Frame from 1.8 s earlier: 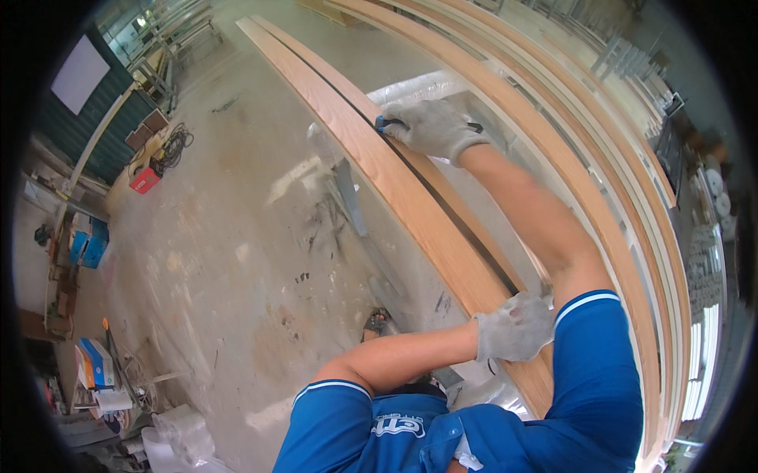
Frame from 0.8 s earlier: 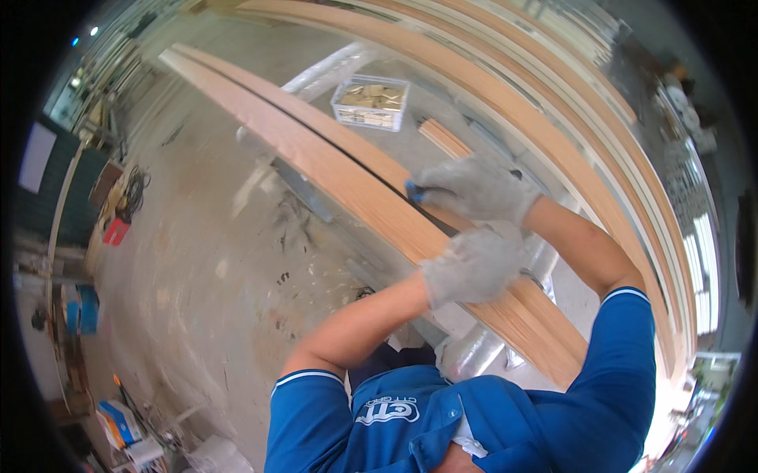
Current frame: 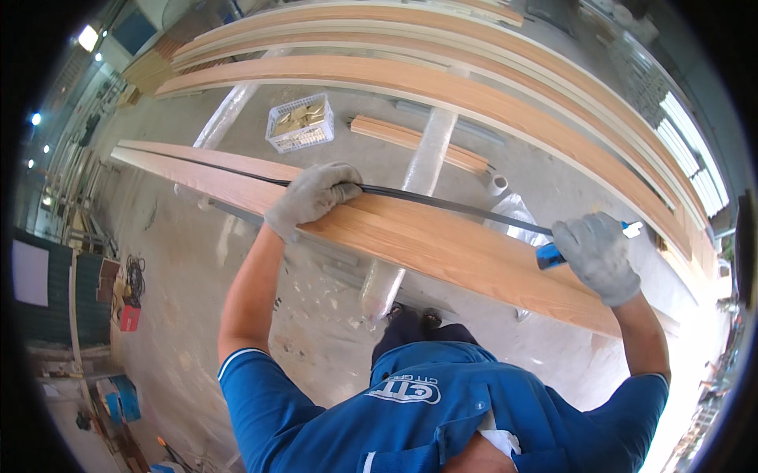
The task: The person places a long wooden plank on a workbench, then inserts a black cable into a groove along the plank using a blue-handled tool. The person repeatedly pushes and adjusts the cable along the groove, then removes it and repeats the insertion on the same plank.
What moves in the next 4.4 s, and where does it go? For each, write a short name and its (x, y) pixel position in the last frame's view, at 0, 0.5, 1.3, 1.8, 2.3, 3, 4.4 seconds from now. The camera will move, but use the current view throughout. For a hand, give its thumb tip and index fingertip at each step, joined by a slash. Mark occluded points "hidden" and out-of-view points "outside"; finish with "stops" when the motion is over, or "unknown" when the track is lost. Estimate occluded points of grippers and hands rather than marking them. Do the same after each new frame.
blue utility knife: (568, 248) (553, 247) (290, 157) (412, 198) (400, 192) (603, 253) (419, 198)
black rubber strip: (379, 190) (372, 206) (285, 183) (289, 189) (322, 197) (389, 215) (339, 210)
left hand: (358, 191)/(357, 185) (496, 242)/(492, 231) (499, 249)/(501, 240) (500, 245)/(499, 243) (501, 243)/(500, 235) (481, 231)/(475, 228) (580, 275)/(576, 268)
right hand: (566, 243)/(566, 232) (550, 243)/(548, 231) (277, 174)/(282, 162) (396, 209)/(391, 198) (392, 206)/(383, 193) (596, 274)/(597, 261) (409, 213)/(403, 198)

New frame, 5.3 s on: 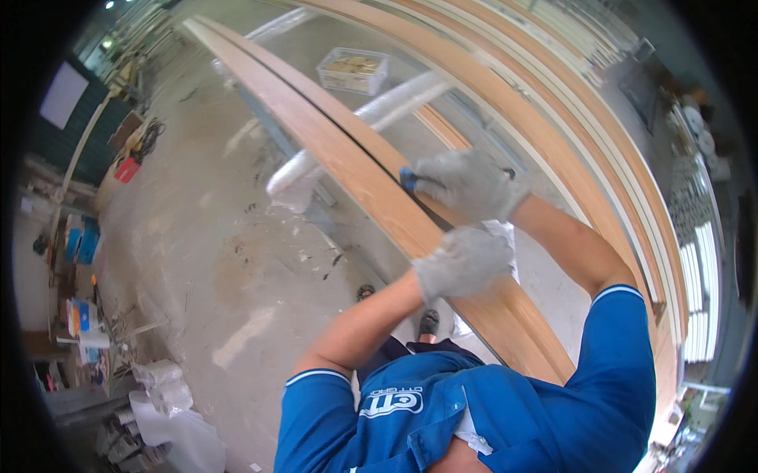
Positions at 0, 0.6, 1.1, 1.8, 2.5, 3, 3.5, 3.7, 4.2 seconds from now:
blue utility knife: (431, 180) (561, 298) (571, 331) (420, 164) (421, 167) (549, 301) (633, 368) (622, 370) (603, 321)
black rubber strip: (326, 118) (371, 143) (392, 158) (328, 121) (339, 130) (396, 174) (517, 258) (529, 274) (434, 212)
left hand: (498, 271)/(492, 262) (483, 252)/(482, 248) (545, 314)/(545, 307) (544, 332)/(541, 327) (544, 331)/(542, 324) (545, 329)/(543, 321) (542, 319)/(539, 314) (547, 334)/(547, 329) (568, 366)/(568, 359)
right hand: (418, 184)/(418, 170) (553, 309)/(555, 296) (571, 323)/(575, 316) (401, 174)/(408, 161) (404, 177)/(409, 166) (532, 304)/(527, 305) (625, 363)/(630, 358) (619, 367)/(623, 365) (594, 333)/(596, 311)

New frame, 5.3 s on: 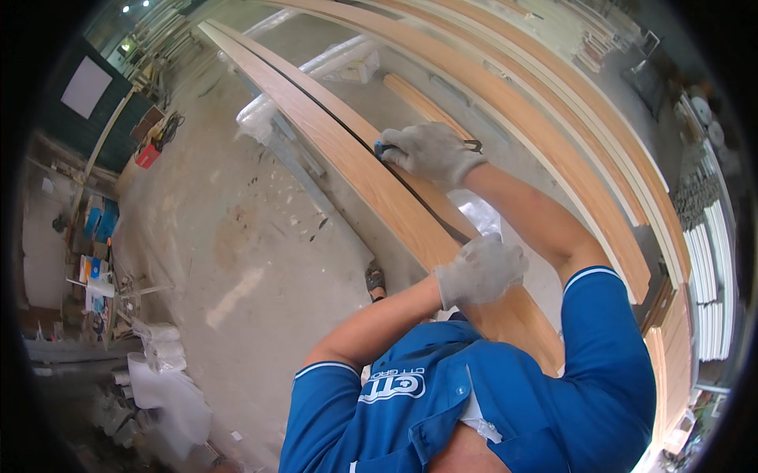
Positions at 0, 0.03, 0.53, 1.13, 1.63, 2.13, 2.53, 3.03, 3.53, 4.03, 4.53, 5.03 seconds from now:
blue utility knife: (405, 149) (412, 155) (521, 276) (587, 342) (578, 351) (567, 360) (569, 373) (574, 385) (566, 387) (569, 280) (439, 173) (536, 290)
black rubber strip: (290, 83) (291, 82) (342, 88) (425, 128) (490, 199) (483, 225) (507, 247) (519, 267) (514, 269) (448, 222) (347, 137) (417, 192)
left hand: (513, 283)/(508, 270) (513, 283)/(508, 270) (506, 270)/(500, 264) (531, 299)/(527, 289) (552, 338)/(553, 329) (537, 361)/(550, 347) (539, 368)/(545, 353) (538, 372)/(552, 353) (539, 368)/(550, 358) (553, 369)/(557, 362) (552, 367)/(560, 359) (550, 362)/(558, 357)
right hand: (388, 157)/(397, 151) (397, 166)/(405, 159) (507, 281)/(500, 280) (585, 336)/(590, 326) (565, 362)/(561, 356) (552, 373)/(557, 356) (553, 389)/(560, 377) (556, 403)/(562, 396) (550, 406)/(561, 396) (562, 288)/(558, 270) (422, 180)/(430, 167) (523, 300)/(526, 287)

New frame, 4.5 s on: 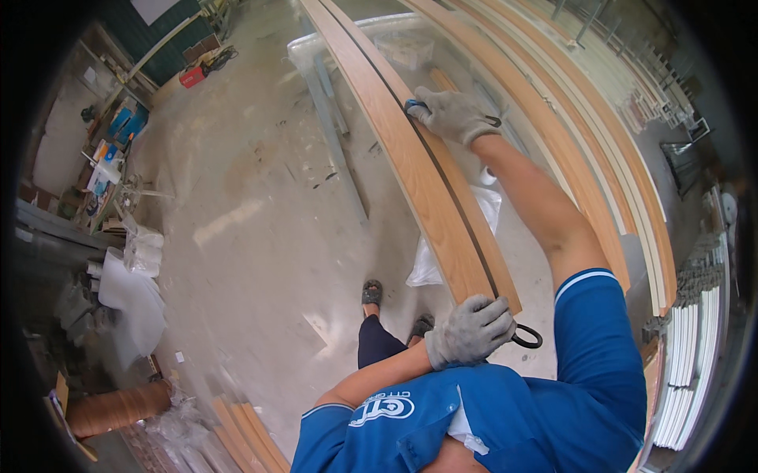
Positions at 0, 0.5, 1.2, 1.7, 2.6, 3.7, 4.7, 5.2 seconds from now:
blue utility knife: (431, 109) (497, 229) (527, 308) (511, 329) (536, 359) (525, 365) (505, 352) (541, 355)
black rubber strip: (361, 50) (392, 75) (426, 79) (447, 78) (441, 90) (408, 76) (425, 77) (341, 35)
left hand: (501, 332)/(512, 322) (499, 326)/(509, 319) (491, 327)/(508, 321) (454, 336)/(499, 302) (442, 397)/(477, 368) (491, 351)/(491, 346) (480, 354)/(468, 362) (501, 376)/(492, 380)
right hand: (414, 108)/(425, 104) (481, 234)/(487, 224) (513, 315)/(517, 297) (493, 335)/(498, 321) (523, 357)/(531, 343) (526, 381)/(535, 366) (509, 360)/(521, 356) (541, 356)/(548, 351)

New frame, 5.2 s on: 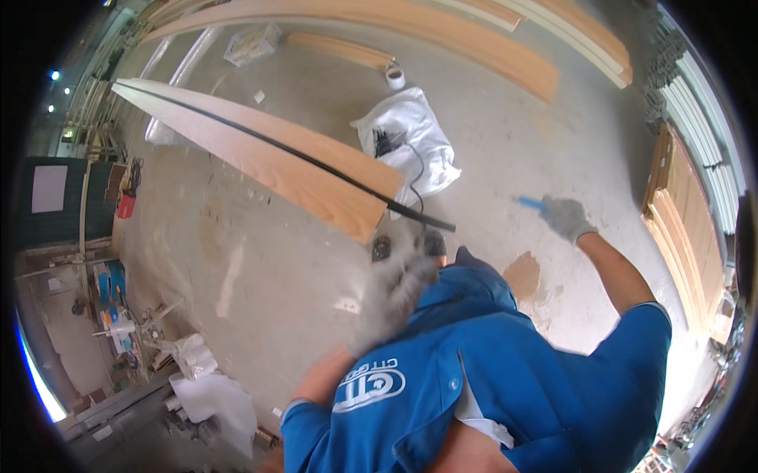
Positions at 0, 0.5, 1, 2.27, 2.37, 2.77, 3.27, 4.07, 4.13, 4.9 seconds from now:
blue utility knife: (535, 205) (542, 140) (364, 78) hidden hidden (176, 45) outside (203, 29) (196, 39) (192, 70)
black rubber strip: (417, 189) (449, 124) (263, 16) (69, 95) (110, 53) (167, 69) stops
long wooden plank: (225, 14) (225, 14) (225, 14) (225, 14) (225, 14) (225, 14) (234, 14) (170, 49) (165, 56) (174, 81)
left hand: (437, 266)/(443, 273) outside unknown
right hand: (536, 205)/(541, 196) (529, 161)/(531, 163) (347, 115)/(352, 107) unknown

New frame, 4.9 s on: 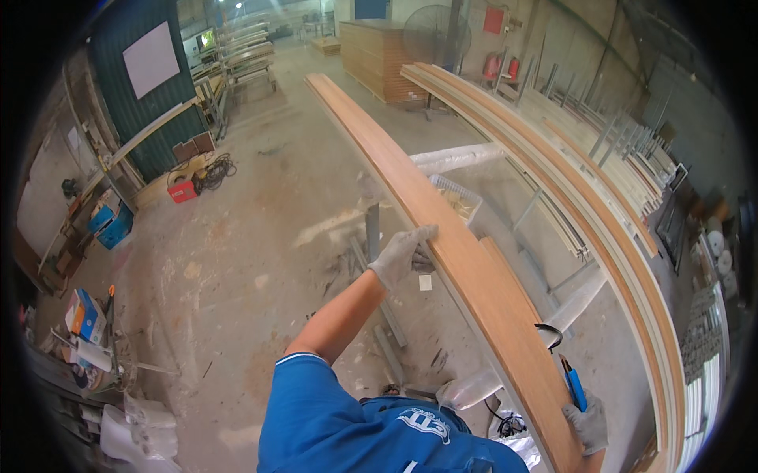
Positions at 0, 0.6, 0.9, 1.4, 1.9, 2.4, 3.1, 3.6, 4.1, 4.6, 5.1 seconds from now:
blue utility knife: (574, 385) (587, 377) (639, 392) (628, 396) (636, 430) (646, 435) (408, 134) (391, 69) (354, 85) (337, 76) (325, 78)
black rubber strip: (552, 330) (552, 330) (552, 330) (552, 330) (557, 333) (565, 247) (315, 91) (314, 52) (318, 68) (321, 77) (316, 72)
long wooden plank: (480, 284) (473, 290) (479, 329) (429, 234) stops
left hand: (435, 227)/(438, 242) (426, 219)/(427, 233) (415, 212)/(403, 227) (474, 221)/(458, 227) (516, 326)/(515, 318) (527, 185)/(529, 180) (299, 105)/(303, 108) (292, 67)/(295, 66) (312, 69)/(314, 70) (317, 80)/(318, 81) (317, 76)/(320, 79)
right hand: (562, 411)/(573, 398) (585, 386)/(596, 378) (623, 401)/(632, 395) (629, 404)/(614, 404) (637, 436)/(645, 419) (650, 432)/(661, 425) (403, 138)/(404, 126) (376, 75)/(386, 77) (346, 88)/(351, 90) (332, 76)/(342, 77) (323, 80)/(326, 76)

